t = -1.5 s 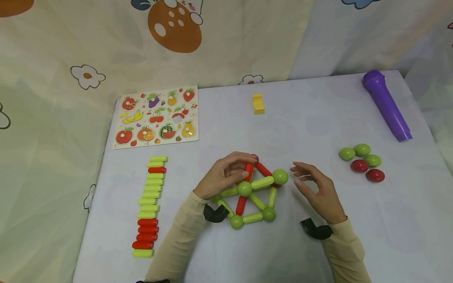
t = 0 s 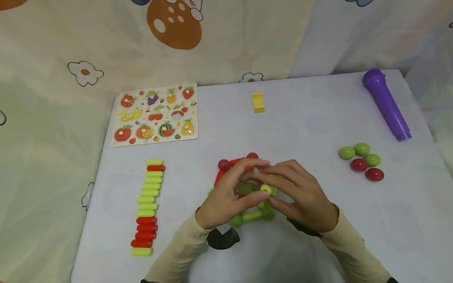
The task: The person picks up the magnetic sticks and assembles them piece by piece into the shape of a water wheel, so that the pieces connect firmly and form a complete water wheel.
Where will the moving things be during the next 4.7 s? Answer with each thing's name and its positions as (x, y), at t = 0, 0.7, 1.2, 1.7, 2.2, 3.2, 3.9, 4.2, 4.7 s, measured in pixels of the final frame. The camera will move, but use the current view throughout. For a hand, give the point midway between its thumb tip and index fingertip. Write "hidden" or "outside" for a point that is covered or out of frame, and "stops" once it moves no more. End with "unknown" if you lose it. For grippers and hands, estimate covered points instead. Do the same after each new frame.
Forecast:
red and green magnetic wheel assembly: (243, 189) (245, 188) (243, 185) (235, 174) stops
green magnetic stick: (266, 189) (256, 152) (258, 156) (267, 173) (267, 184) (265, 186) hidden hidden hidden
red magnetic ball: (359, 166) (359, 166) (359, 166) (359, 166) (359, 166) (354, 166) (265, 184) stops
left hand: (268, 179) (242, 208) (234, 196) (222, 174) (228, 162) (252, 176) (253, 177) (250, 175) (160, 157)
right hand: (265, 187) (255, 156) (257, 163) (264, 182) (265, 193) (358, 165) (268, 186) (274, 182) (285, 179)

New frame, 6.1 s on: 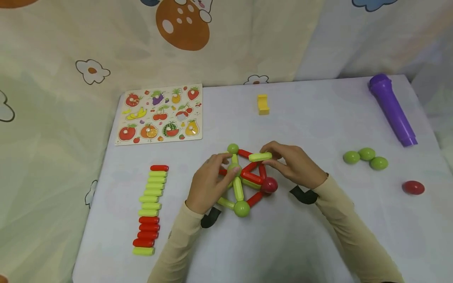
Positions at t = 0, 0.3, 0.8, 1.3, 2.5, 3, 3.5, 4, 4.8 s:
green magnetic stick: (260, 157) (253, 157) (247, 159) (247, 159) stops
red magnetic stick: (159, 167) (159, 167) (159, 167) (163, 168) (263, 162) (264, 156) (264, 156) (264, 156) hidden
green magnetic ball: (351, 157) (351, 157) (351, 157) (351, 157) (351, 157) (351, 157) (344, 156) (339, 155) (264, 152)
green magnetic ball: (367, 154) (367, 154) (367, 154) (367, 154) (367, 154) (367, 154) (367, 154) (383, 150) (402, 147)
left hand: (238, 162) (242, 167) (240, 167) (170, 158) (251, 162) stops
right hand: (263, 160) (255, 160) (249, 157) (267, 154) (262, 165) (264, 159) (334, 144) (338, 154) (265, 154)

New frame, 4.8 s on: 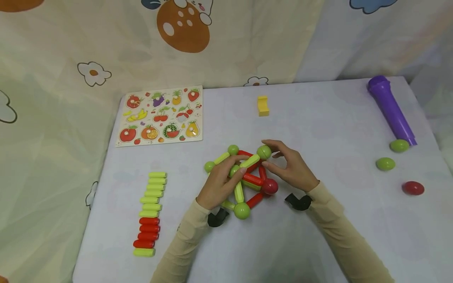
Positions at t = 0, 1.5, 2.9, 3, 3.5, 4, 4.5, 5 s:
red and green magnetic wheel assembly: (239, 180) (264, 166) (241, 181) stops
green magnetic stick: (250, 162) (283, 156) (223, 170) stops
green magnetic stick: (158, 175) (201, 174) (260, 168) (264, 169) (259, 174) stops
green magnetic stick: (157, 181) (157, 181) (157, 181) (157, 181) (157, 181) (160, 176) (247, 208) (273, 181)
red magnetic ball: (270, 187) (288, 187) (223, 201) (217, 202) (217, 202) (217, 202) hidden hidden
green magnetic ball: (264, 153) (302, 157) (213, 168) (205, 169) stops
left hand: (250, 165) (209, 172) (237, 181) (217, 171) (156, 171) (164, 169) (250, 194) (245, 180)
right hand: (265, 154) (291, 166) (265, 174) (269, 174) (265, 176) (273, 170) (252, 206) (275, 184)

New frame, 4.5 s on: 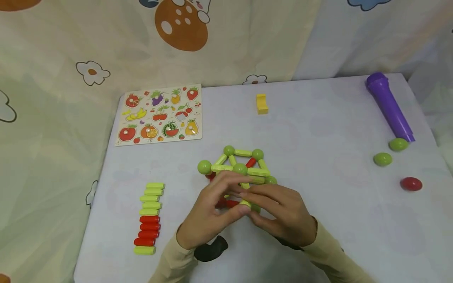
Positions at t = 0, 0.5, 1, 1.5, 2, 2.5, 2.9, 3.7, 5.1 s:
green magnetic stick: (222, 168) (219, 168) (216, 168) (216, 168) (216, 168) (216, 168) (215, 168) (221, 169) (230, 163)
green magnetic stick: (258, 172) (258, 172) (258, 172) (259, 172) (259, 172) (259, 171) (259, 172) (258, 175) (259, 187)
green magnetic stick: (246, 204) (272, 179) (272, 180) (272, 180) hidden hidden hidden hidden hidden
red magnetic ball: hidden hidden hidden hidden hidden hidden hidden (215, 201) (209, 183)
green magnetic ball: (205, 167) (205, 167) (205, 167) (205, 167) (205, 167) (205, 167) (205, 167) (204, 166) (216, 153)
green magnetic ball: (383, 159) (383, 159) (383, 159) (333, 159) (278, 174) (278, 173) (277, 174) (277, 179) (273, 201)
left hand: (249, 192) (245, 178) (263, 188) (263, 187) (263, 186) (264, 186) (260, 186) (163, 177) (198, 155)
right hand: (251, 203) (274, 181) (347, 154) (334, 159) (277, 174) (273, 176) (274, 175) (270, 190) (265, 207)

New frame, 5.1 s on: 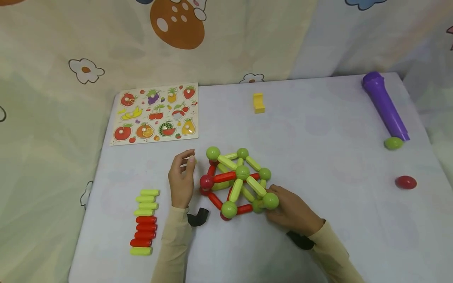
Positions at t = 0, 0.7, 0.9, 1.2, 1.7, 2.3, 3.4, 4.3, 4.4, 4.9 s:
green magnetic stick: (256, 186) (248, 192) (248, 192) (246, 195) (242, 198) (244, 198) (252, 193) stops
green magnetic stick: hidden (196, 176) (193, 178) (192, 177) (195, 176) (196, 176) (177, 176) (261, 165) (261, 166) (258, 172)
green magnetic ball: (270, 201) (256, 211) (256, 210) (254, 213) (249, 218) (250, 218) (264, 209) stops
left hand: (195, 155) (197, 172) (193, 174) (192, 172) (193, 171) (197, 172) (178, 170) (226, 177) (221, 179) (209, 177)
right hand: (263, 207) (255, 177) (247, 176) (245, 179) (243, 181) (241, 184) (257, 171) (265, 165) (265, 165) (263, 171)

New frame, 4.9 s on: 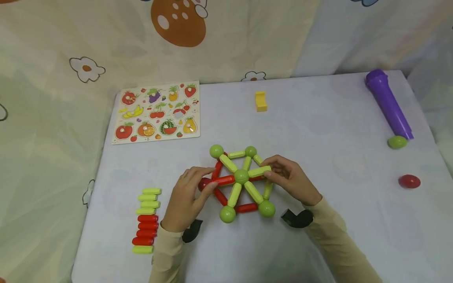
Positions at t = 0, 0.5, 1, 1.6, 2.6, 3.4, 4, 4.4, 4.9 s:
green magnetic stick: (151, 191) (154, 191) (198, 180) (281, 163) (274, 170) hidden hidden hidden hidden
green magnetic stick: (147, 197) (147, 197) (147, 197) (147, 197) (147, 197) (147, 197) (147, 197) (151, 195) (199, 208)
red magnetic ball: (409, 182) (409, 182) (409, 182) (409, 182) hidden (277, 164) stops
left hand: (210, 176) (156, 188) (202, 181) (255, 186) (258, 187) (258, 187) (218, 178) (155, 193) (204, 207)
right hand: (265, 170) (276, 160) (275, 173) (279, 169) unknown

